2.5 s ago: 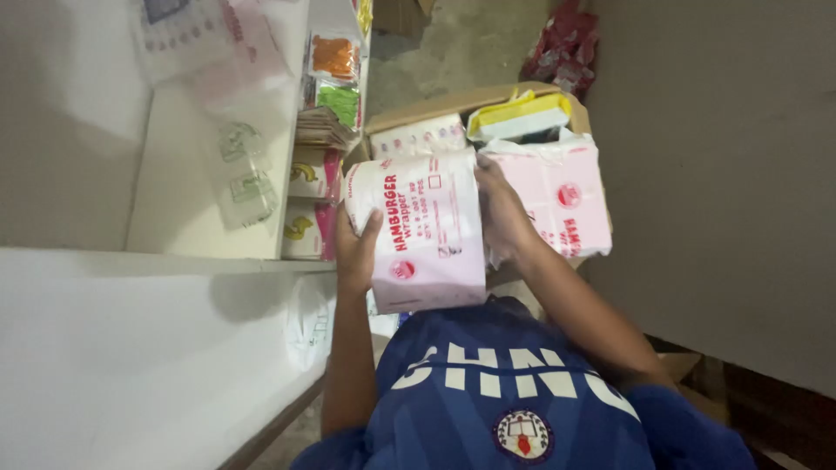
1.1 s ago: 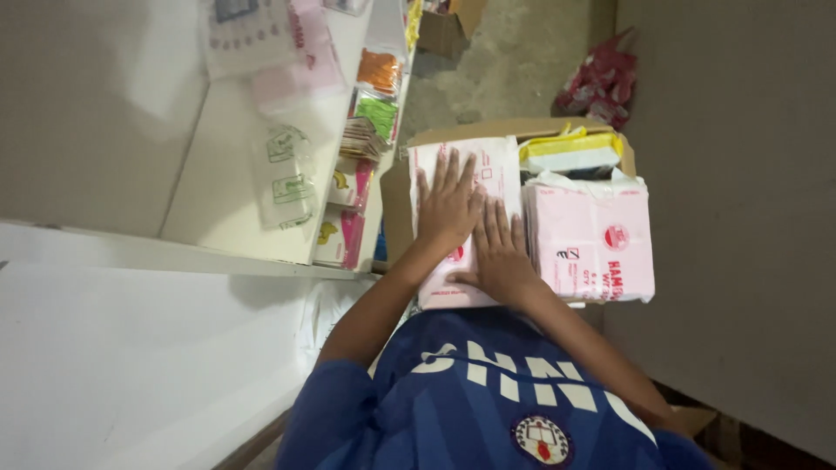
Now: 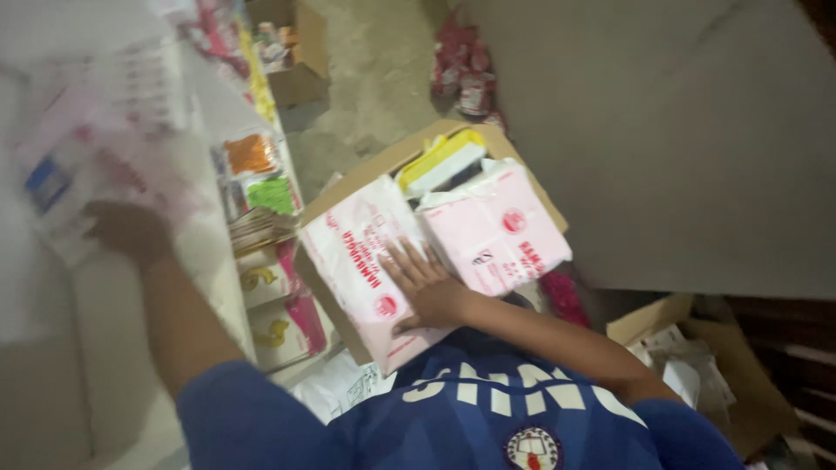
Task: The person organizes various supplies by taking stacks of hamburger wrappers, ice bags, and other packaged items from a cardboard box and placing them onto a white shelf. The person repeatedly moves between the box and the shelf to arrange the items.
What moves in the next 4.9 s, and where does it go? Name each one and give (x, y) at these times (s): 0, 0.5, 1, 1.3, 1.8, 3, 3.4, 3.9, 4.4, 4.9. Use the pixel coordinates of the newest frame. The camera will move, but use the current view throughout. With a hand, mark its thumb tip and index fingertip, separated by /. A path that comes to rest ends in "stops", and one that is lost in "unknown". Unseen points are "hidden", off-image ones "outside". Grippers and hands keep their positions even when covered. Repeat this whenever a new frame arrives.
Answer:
whitish hamburger wrapper pack: (376, 272) (372, 267) (365, 274) (374, 299) stops
white bag pack with blue label: (68, 196) (24, 201) (211, 214) (383, 313) (464, 315) (514, 290) (483, 304) (401, 328) (393, 323) (414, 319)
left hand: (130, 201)/(70, 211) (41, 235)/outside (228, 277)/(207, 249) (335, 305)/(323, 280) (353, 298)/(361, 261) (456, 290)/(446, 260) (439, 310)/(407, 271) (386, 337)/(346, 317) (394, 312)/(385, 286) (266, 241)/(265, 238)
right hand: (395, 334)/(386, 257) (385, 329)/(378, 252) (378, 326)/(377, 244) (446, 286)/(434, 213) (486, 290)/(498, 253) (557, 283)/(561, 242) (517, 275)/(542, 238) (444, 312)/(438, 268) (404, 322)/(394, 281) (417, 329)/(408, 281)

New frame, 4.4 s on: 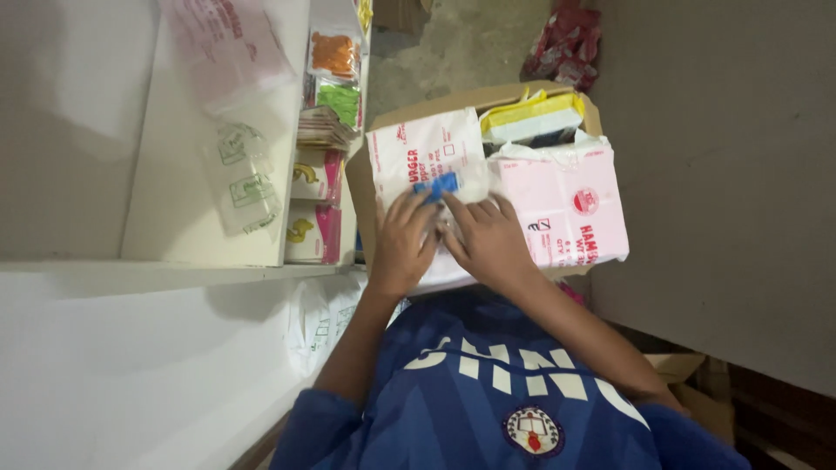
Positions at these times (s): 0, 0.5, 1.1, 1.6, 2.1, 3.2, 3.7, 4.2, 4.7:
white bag pack with blue label: (438, 222) (455, 231) (463, 238) (461, 236) (461, 236) (313, 263) (413, 205) (528, 216) (529, 225)
long pink hamburger wrapper pack: (229, 46) (229, 46) (280, 9) (291, 37) (533, 175) (431, 221) (446, 271) stops
left hand: (432, 224)/(433, 196) (329, 123)/(326, 123) (278, 40)/(293, 38) (226, 77)/(234, 60) (423, 254)/(415, 187) (295, 279)/(261, 259) (377, 246)/(358, 220) (493, 232)/(492, 195) (484, 245)/(488, 206)
right hand: (442, 233)/(445, 192) (449, 246)/(457, 198) (455, 251)/(464, 205) (526, 167)/(504, 145) (638, 158)/(622, 133) (445, 134)/(446, 134) (544, 198)/(535, 128) (557, 235)/(558, 202) (556, 238)/(549, 209)

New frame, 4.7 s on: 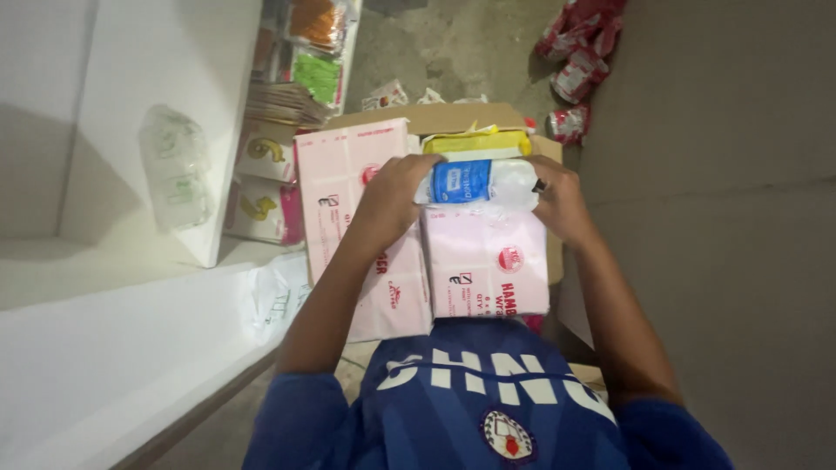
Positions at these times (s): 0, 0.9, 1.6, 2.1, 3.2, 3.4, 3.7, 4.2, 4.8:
white bag pack with blue label: (478, 183) (478, 189) (445, 175) (405, 179) (438, 218) stops
long pink hamburger wrapper pack: (359, 222) (359, 222) (359, 222) (359, 222) (333, 220) (330, 200) (333, 173) stops
left hand: (432, 202)/(439, 159) (451, 191)/(477, 173) (458, 196)/(444, 148) (389, 195)/(343, 171) (327, 280)/(283, 300) (330, 278)/(286, 313) (351, 253)/(296, 280) (299, 23)/(254, 27) outside/(205, 9)
right hand: (517, 199)/(511, 166) (507, 209)/(492, 178) (459, 198)/(459, 147) (434, 196)/(434, 156) (383, 142)/(374, 127) (390, 126)/(378, 118) (392, 4)/(377, 12) outside outside

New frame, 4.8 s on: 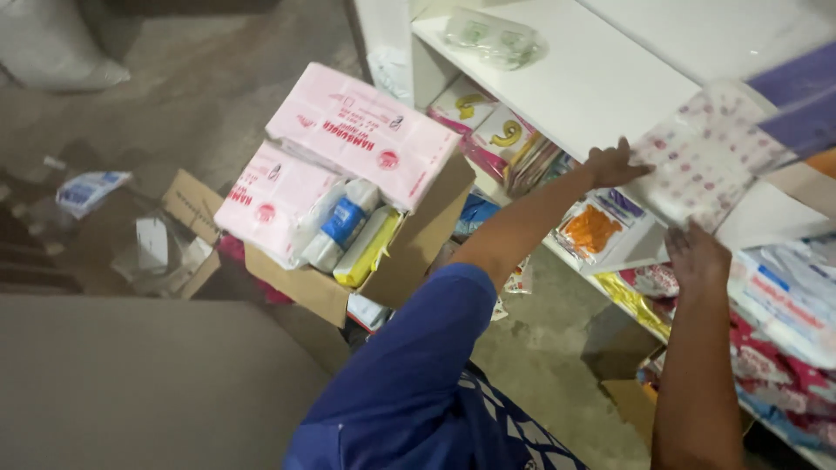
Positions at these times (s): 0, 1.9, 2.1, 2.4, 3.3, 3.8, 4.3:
white pack with pink and purple pattern: (705, 154) (376, 191) (329, 201) (296, 190) (337, 171) (202, 200) (202, 200)
left hand: (654, 171)/(621, 136) (387, 135)/(394, 117) (379, 157)/(372, 136) (340, 180)/(333, 172) (352, 143)/(349, 134) (269, 209)/(306, 196) (287, 235)/(316, 221)

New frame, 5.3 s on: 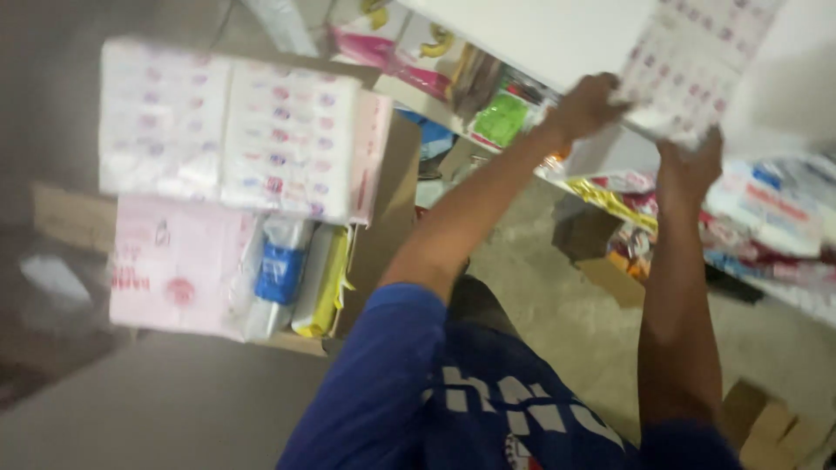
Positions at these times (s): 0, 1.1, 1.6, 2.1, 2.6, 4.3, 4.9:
white pack with pink and purple pattern: (695, 59) (183, 291) (88, 384) (32, 385) (108, 350) (92, 376) (74, 373)
left hand: (628, 103)/(609, 87) (291, 343)/(299, 304) (73, 326)/(71, 302) (91, 296)/(66, 295) (143, 241)/(101, 191) (226, 253)/(188, 197) (330, 140)/(338, 78)
right hand: (665, 142)/(713, 121) (378, 198)/(356, 162) (243, 234)/(237, 218) (314, 219)/(299, 197) (334, 241)/(338, 196) (327, 212)/(313, 176) unknown

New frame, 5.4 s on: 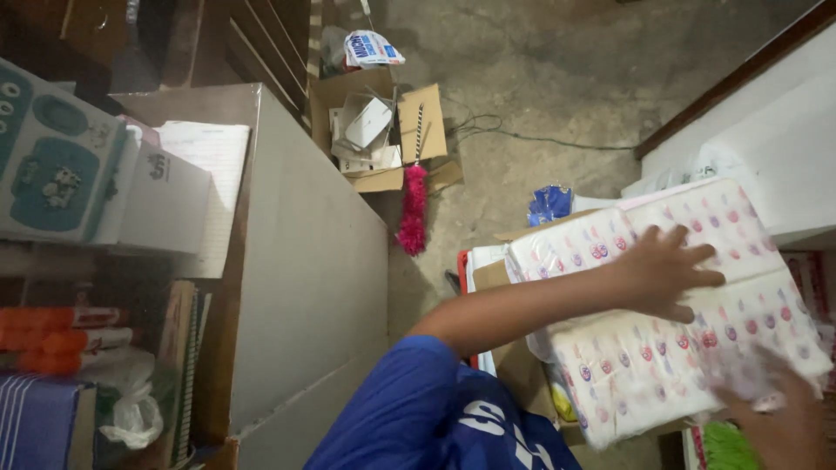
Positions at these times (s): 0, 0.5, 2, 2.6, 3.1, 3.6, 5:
pale plastic bag pack with green print: hidden hidden (585, 379) (585, 379) (585, 379) (585, 379) (578, 454)
left hand: (685, 321)/(728, 283) (677, 309)/(707, 271) (634, 254)/(615, 209) (648, 270)/(643, 228) outside (561, 397)/(555, 380) outside/(549, 458)
right hand: (728, 387)/(760, 355) (680, 374)/(714, 339) outside outside/(671, 463) outside (595, 430)/(588, 422) (596, 424)/(594, 415)

